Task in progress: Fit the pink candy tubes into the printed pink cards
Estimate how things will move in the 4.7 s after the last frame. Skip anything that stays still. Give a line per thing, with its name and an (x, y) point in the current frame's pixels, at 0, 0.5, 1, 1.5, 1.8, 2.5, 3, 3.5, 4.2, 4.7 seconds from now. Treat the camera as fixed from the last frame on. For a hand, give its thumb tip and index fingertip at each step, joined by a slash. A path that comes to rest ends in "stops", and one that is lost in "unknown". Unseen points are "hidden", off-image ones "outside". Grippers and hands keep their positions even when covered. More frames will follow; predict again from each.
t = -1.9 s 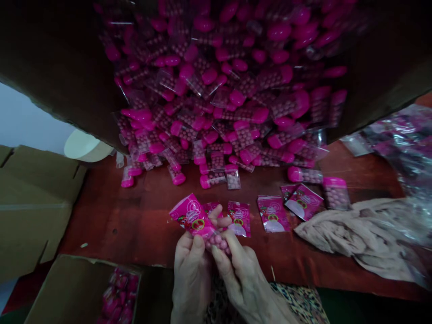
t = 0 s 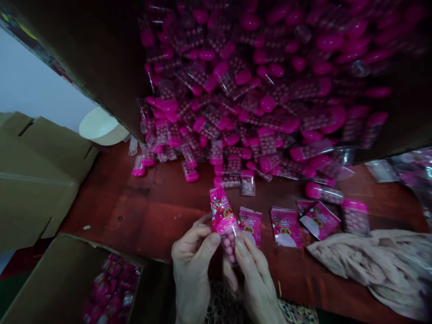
pink-capped candy tube: (229, 240) (232, 241) (239, 238) (243, 234) (238, 233) (228, 231) (227, 234) (226, 232) (273, 226) (265, 215)
printed pink card sleeve: (222, 212) (226, 212) (231, 209) (235, 204) (227, 206) (213, 211) (213, 213) (214, 219) (196, 211) (218, 218)
left hand: (218, 234)/(218, 235) (215, 234)/(226, 233) (219, 228)/(221, 240) (228, 230)/(230, 239) (214, 215)/(224, 209) (217, 220)/(227, 213) (207, 206)/(204, 200) (215, 206)/(214, 218) (199, 200)/(196, 203) (218, 209)/(218, 212)
right hand: (239, 242)/(221, 243) (237, 240)/(223, 244) (241, 237)/(232, 250) (246, 236)/(236, 246) (240, 232)/(235, 246) (221, 240)/(222, 236) (226, 242)/(223, 217) (230, 248)/(227, 221) (271, 228)/(267, 212) (274, 235)/(259, 239)

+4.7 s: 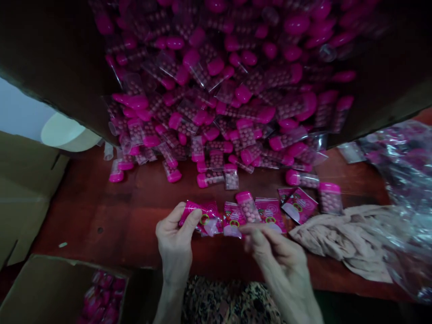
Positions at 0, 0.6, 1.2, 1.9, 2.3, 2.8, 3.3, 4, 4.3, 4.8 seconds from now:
pink-capped candy tube: (232, 176) (232, 176) (232, 176) (232, 175) (227, 191) (218, 221) (223, 219) stops
printed pink card sleeve: (200, 218) (209, 218) (197, 226) (172, 211) (173, 203) (186, 209) (191, 197) (205, 186) (207, 187) (206, 192)
left hand: (199, 209)/(199, 211) (206, 216)/(206, 218) (189, 216)/(188, 218) (160, 201)/(159, 204) (167, 192)/(165, 195) (180, 192)/(182, 192) (186, 192)/(179, 185) (211, 202)/(217, 200) (223, 200)/(227, 200) (219, 204)/(228, 201)
right hand: (253, 230)/(241, 234) (226, 225)/(218, 227) (208, 237)/(211, 227) (229, 184)/(236, 181) unknown

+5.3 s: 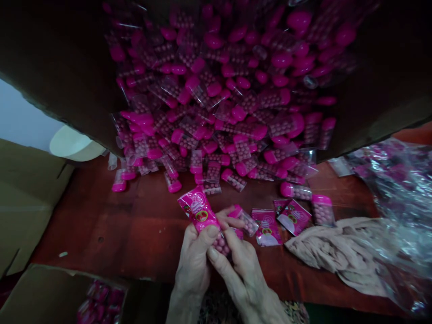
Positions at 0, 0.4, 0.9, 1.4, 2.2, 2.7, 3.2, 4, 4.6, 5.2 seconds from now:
pink-capped candy tube: (216, 238) (219, 237) (216, 231) (217, 225) (206, 226) (203, 231) hidden hidden hidden hidden
printed pink card sleeve: (198, 209) (202, 210) (200, 199) (202, 207) (197, 214) (196, 223) hidden hidden hidden hidden
printed pink card sleeve: hidden hidden hidden hidden hidden hidden (206, 228) (202, 236) (206, 239) (203, 228)
left hand: (215, 222)/(226, 221) (209, 225)/(225, 224) (204, 217)/(208, 205) (207, 224)/(210, 215) (209, 227)/(213, 226) (206, 235)/(211, 229) unknown
right hand: (214, 246)/(210, 221) (218, 253)/(215, 224) (216, 244)/(228, 209) (217, 236)/(221, 214) (207, 240)/(211, 222) (205, 244)/(209, 237) (211, 233)/(207, 228) (209, 250)/(208, 241) (218, 246)/(216, 264) (231, 224)/(228, 239)

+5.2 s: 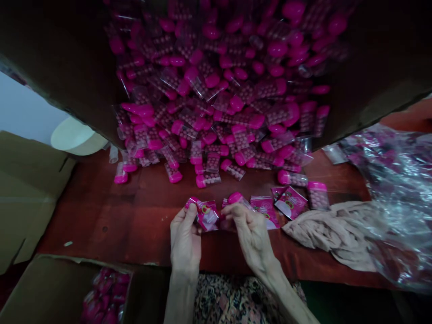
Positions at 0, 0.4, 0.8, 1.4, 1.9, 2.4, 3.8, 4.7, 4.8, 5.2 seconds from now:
pink-capped candy tube: (238, 200) (238, 200) (238, 200) (238, 200) (238, 200) (243, 201) (227, 209) (227, 206) (228, 206) (223, 211)
printed pink card sleeve: (204, 212) (201, 208) (210, 206) (213, 208) (206, 208) (199, 201) (206, 190) (216, 190) (215, 190) (211, 188)
left hand: (196, 203)/(197, 208) (190, 196)/(191, 202) (201, 196)/(203, 203) (209, 203)/(210, 207) (200, 202)/(202, 207) (193, 196)/(194, 202) (214, 197)/(213, 195) (226, 202)/(231, 200) (222, 201)/(229, 198) (219, 199)/(226, 198)
right hand: (231, 206)/(228, 221) (241, 206)/(245, 197) (223, 213)/(220, 210) (228, 210)/(223, 203) (241, 208)/(228, 193) (240, 204)/(239, 198) (224, 216)/(225, 205) (225, 215)/(229, 204) (223, 215)/(228, 204) (220, 221)/(217, 213)

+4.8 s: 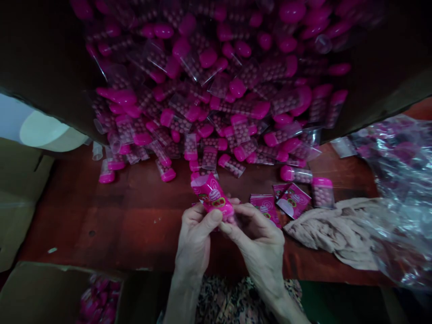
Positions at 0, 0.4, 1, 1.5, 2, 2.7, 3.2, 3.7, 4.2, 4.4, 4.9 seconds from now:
pink-capped candy tube: (225, 214) (221, 218) (221, 218) (221, 227) (215, 225) (208, 225) (210, 224) (213, 226) (208, 221) (202, 219) (198, 227)
printed pink card sleeve: (211, 193) (207, 190) (204, 193) (205, 202) (199, 201) (195, 200) (194, 204) (198, 204) (196, 204) (186, 201) (179, 209)
left hand: (219, 207)/(227, 203) (215, 204)/(224, 203) (209, 209)/(225, 204) (212, 214)/(222, 204) (204, 216)/(215, 211) (192, 214)/(204, 204) (203, 221)/(207, 213) (206, 218)/(213, 207) (202, 212)/(215, 207) (194, 207)/(208, 207) (185, 218)/(197, 210)
right hand: (220, 223)/(226, 210) (217, 229)/(213, 218) (219, 231)/(213, 228) (217, 236)/(209, 236) (211, 233)/(207, 236) (207, 230)/(205, 242) (209, 234)/(201, 224) (211, 241)/(206, 217) (208, 237)/(201, 216) (202, 236)/(198, 227) (206, 236)/(200, 239)

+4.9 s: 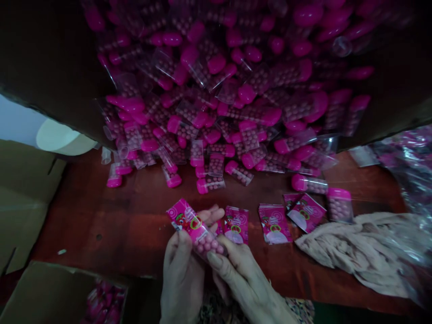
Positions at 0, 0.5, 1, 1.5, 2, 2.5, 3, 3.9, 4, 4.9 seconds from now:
pink-capped candy tube: (205, 240) (203, 233) (207, 236) (207, 224) (202, 227) (204, 226) (204, 224) (58, 310) (39, 322) hidden
printed pink card sleeve: (185, 220) (183, 223) (185, 221) (193, 211) (192, 213) (192, 215) (197, 215) (55, 312) outside hidden
left hand: (192, 230)/(204, 221) (191, 229)/(205, 223) (181, 234)/(202, 215) (203, 218)/(205, 210) (188, 218)/(202, 213) (198, 220)/(198, 217) (197, 222)/(201, 221) unknown
right hand: (213, 250)/(207, 251) (206, 247)/(200, 255) (212, 242)/(208, 258) (209, 236)/(203, 242) (204, 244)/(201, 249) (210, 241)/(211, 254) (202, 233)/(207, 255) (308, 261)/(306, 245) (343, 274)/(347, 251) (213, 223)/(212, 234)

